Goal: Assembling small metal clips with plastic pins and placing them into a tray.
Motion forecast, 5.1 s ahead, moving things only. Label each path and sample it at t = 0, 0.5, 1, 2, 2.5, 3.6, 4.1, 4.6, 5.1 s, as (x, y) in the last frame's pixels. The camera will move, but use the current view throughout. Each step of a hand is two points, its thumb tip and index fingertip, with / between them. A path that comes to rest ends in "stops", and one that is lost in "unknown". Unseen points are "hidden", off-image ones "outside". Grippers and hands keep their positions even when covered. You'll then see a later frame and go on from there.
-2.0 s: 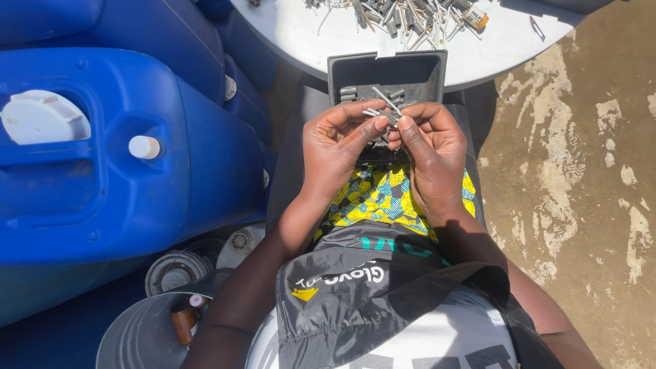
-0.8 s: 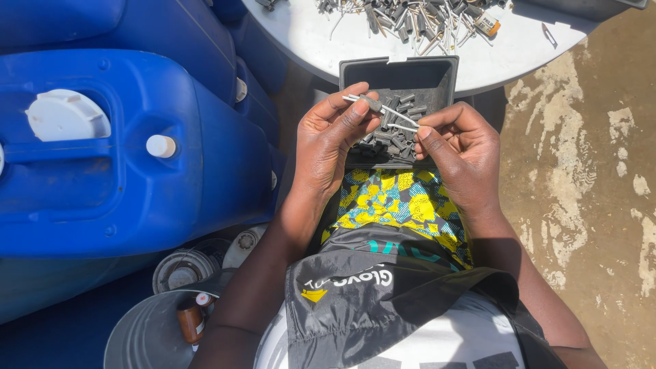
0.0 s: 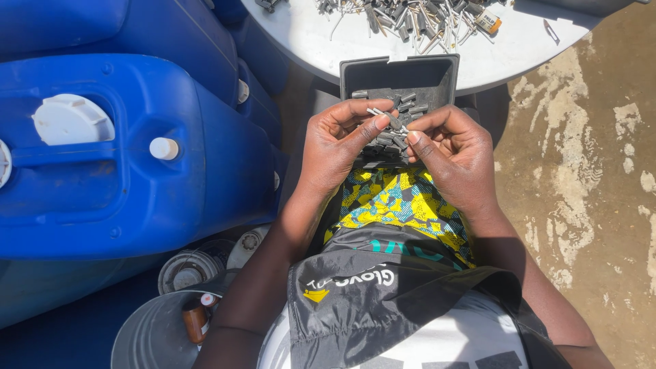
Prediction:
grey sleeve clip with white pins: (393, 121) (395, 121) (386, 115) (402, 133) (402, 134) (388, 132) (406, 100) outside hidden
white pin: (402, 128) (410, 127) (419, 126) (425, 116) (414, 124) hidden hidden hidden hidden
left hand: (388, 121)/(386, 101) (388, 121)/(384, 92) (379, 114)/(381, 86) (403, 139)/(413, 112) (403, 143)/(413, 115) (381, 128)/(384, 109) (390, 114)/(388, 96) (377, 112)/(385, 104) (378, 116)/(387, 107)
right hand: (414, 135)/(413, 131) (419, 134)/(413, 127) (439, 123)/(436, 114) (451, 125)/(452, 103) (435, 121)/(436, 99) (398, 142)/(405, 115) (406, 114)/(410, 102) outside outside

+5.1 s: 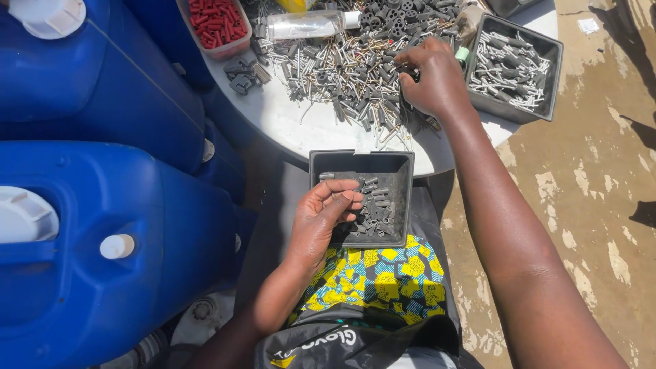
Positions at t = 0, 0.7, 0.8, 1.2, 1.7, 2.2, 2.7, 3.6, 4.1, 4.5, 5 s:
white pin: hidden hidden (454, 107) (439, 145) (432, 140) (424, 135) (417, 129) (411, 208) (412, 208) (382, 197) (401, 185)
white pin: hidden hidden hidden hidden hidden hidden hidden hidden hidden (401, 201) (423, 199)
left hand: (349, 196)/(356, 186) (334, 94)/(340, 87) (350, 89)/(350, 90) (350, 74)/(351, 79) (296, 88)/(302, 74) (321, 124)/(316, 114) (325, 93)/(320, 75) (301, 116)/(289, 110) (295, 120)/(298, 121) (363, 203)/(367, 204) (358, 192)/(351, 183)
right hand: (407, 76)/(400, 62) (450, 86)/(462, 77) (452, 117)/(462, 100) (443, 152)/(441, 134) (358, 110)/(364, 108) (349, 116)/(355, 111) (425, 139)/(421, 118) (417, 201)/(412, 181) (418, 203)/(410, 183) (385, 198)/(383, 199) (406, 198)/(404, 199)

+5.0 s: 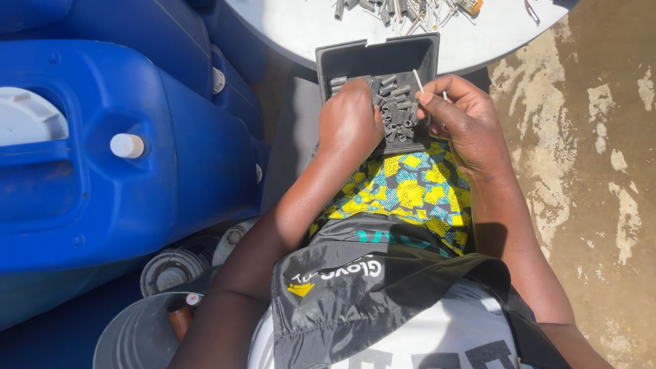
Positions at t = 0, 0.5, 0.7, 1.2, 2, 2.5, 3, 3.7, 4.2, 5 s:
grey sleeve clip: hidden (377, 78) (388, 88) (389, 91) (413, 118) (415, 116) (412, 112) (387, 95) (393, 102) (369, 82)
white pin: (418, 82) (397, 98) (402, 99) (400, 105) (407, 143) (404, 146) (403, 144) (395, 121) (394, 134) (389, 108)
white pin: (444, 96) (437, 108) (437, 106) (436, 89) (423, 95) (423, 96) (418, 98) (383, 76) hidden hidden
white pin: hidden hidden hidden hidden (443, 66) (445, 68) (437, 76) (447, 86) (429, 89) (398, 96)
bent white pin: hidden hidden hidden hidden (381, 131) (377, 129) (374, 127) (370, 135) (368, 141) (362, 126)
left hand: (372, 104)/(364, 95) (372, 82)/(385, 75) (381, 89)/(388, 84) (388, 93)/(390, 78) (414, 131)/(419, 122) (413, 130)/(417, 123) (410, 127)/(414, 119) (385, 101)/(394, 84) (385, 107)/(400, 100) (363, 87)/(374, 72)
right hand: (424, 96)/(422, 99) (410, 109)/(409, 110) (411, 107)/(408, 105) (424, 90)/(419, 76) (433, 75)/(439, 49) (433, 77)/(439, 54) (422, 84)/(428, 65) (448, 74)/(431, 68) (430, 83)/(411, 68) (415, 96)/(400, 77)

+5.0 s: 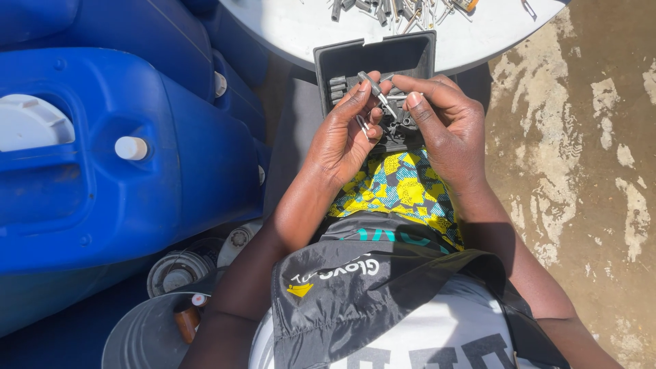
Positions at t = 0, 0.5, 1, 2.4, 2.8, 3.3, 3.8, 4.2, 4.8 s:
grey sleeve clip: (369, 84) (364, 82) (367, 82) (351, 82) (354, 85) (357, 86) (367, 90) (367, 91) (376, 94)
left hand: (363, 89)/(374, 74) (358, 90)/(369, 72) (362, 89)/(365, 67) (346, 89)/(343, 65) (349, 93)/(347, 70) (349, 92)/(346, 72) (361, 95)/(354, 75) (362, 95)/(355, 78) (371, 99)/(366, 80)
right hand: (412, 96)/(399, 78) (400, 101)/(391, 80) (388, 105)/(396, 101) (370, 125)/(366, 111) (369, 125)/(368, 115) (388, 110)/(388, 110) (392, 113)/(394, 112) (390, 105)/(391, 98) (391, 105)/(393, 93)

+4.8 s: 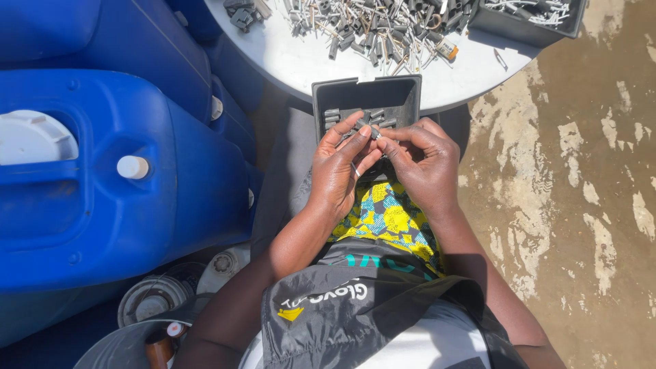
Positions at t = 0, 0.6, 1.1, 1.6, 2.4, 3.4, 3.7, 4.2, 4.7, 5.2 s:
grey sleeve clip: (367, 129) (450, 66) hidden hidden hidden hidden hidden hidden hidden hidden
bent white pin: (355, 169) (351, 168) (352, 158) (431, 31) hidden hidden hidden hidden hidden hidden
grey sleeve clip: hidden hidden hidden hidden hidden (357, 36) (353, 46) (372, 99) (363, 107) (371, 132)
white pin: hidden hidden hidden hidden hidden hidden (464, 52) (435, 84) (443, 114) (409, 146)
left hand: (363, 133)/(358, 116) (345, 130)/(355, 119) (305, 116)/(353, 99) (296, 103)/(287, 74) (334, 59)/(331, 55) (357, 47)/(356, 37) (360, 59)/(355, 42) (377, 104)/(375, 95) (354, 106)/(360, 94) (369, 135)/(366, 116)
right hand: (382, 139)/(383, 129) (457, 82)/(465, 76) (387, 144)/(390, 137) (428, 46)/(446, 4) (401, 66)/(401, 66) (393, 59)/(400, 57) (448, 63)/(445, 57) (428, 96)/(427, 93) (424, 128)/(420, 123) (388, 159)/(386, 159)

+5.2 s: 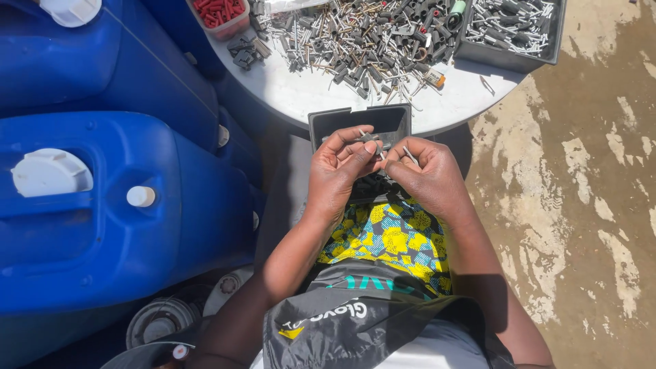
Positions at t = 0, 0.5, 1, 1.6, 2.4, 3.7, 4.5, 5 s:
grey sleeve clip: (373, 144) (359, 138) (364, 140) (371, 141) (364, 140) (382, 168) (366, 154) (350, 138)
white pin: (410, 156) (407, 141) (406, 147) (385, 151) (352, 127) hidden hidden hidden
white pin: (381, 154) (370, 155) (372, 157) (349, 134) (344, 124) hidden hidden hidden
white pin: hidden hidden hidden hidden (405, 158) (377, 148) hidden hidden
left hand: (371, 146)/(368, 128) (356, 138)/(356, 125) (360, 139)/(361, 125) (366, 144)/(362, 133) (358, 142)/(344, 114) (380, 167)/(379, 153) (363, 154)/(362, 143) (340, 139)/(344, 129)
right hand: (390, 169)/(388, 169) (412, 149)/(405, 141) (402, 147)/(397, 145) (382, 159)/(382, 132) (374, 155)/(381, 147) (381, 149)/(376, 138) (416, 111)/(419, 103) (427, 107)/(430, 102)

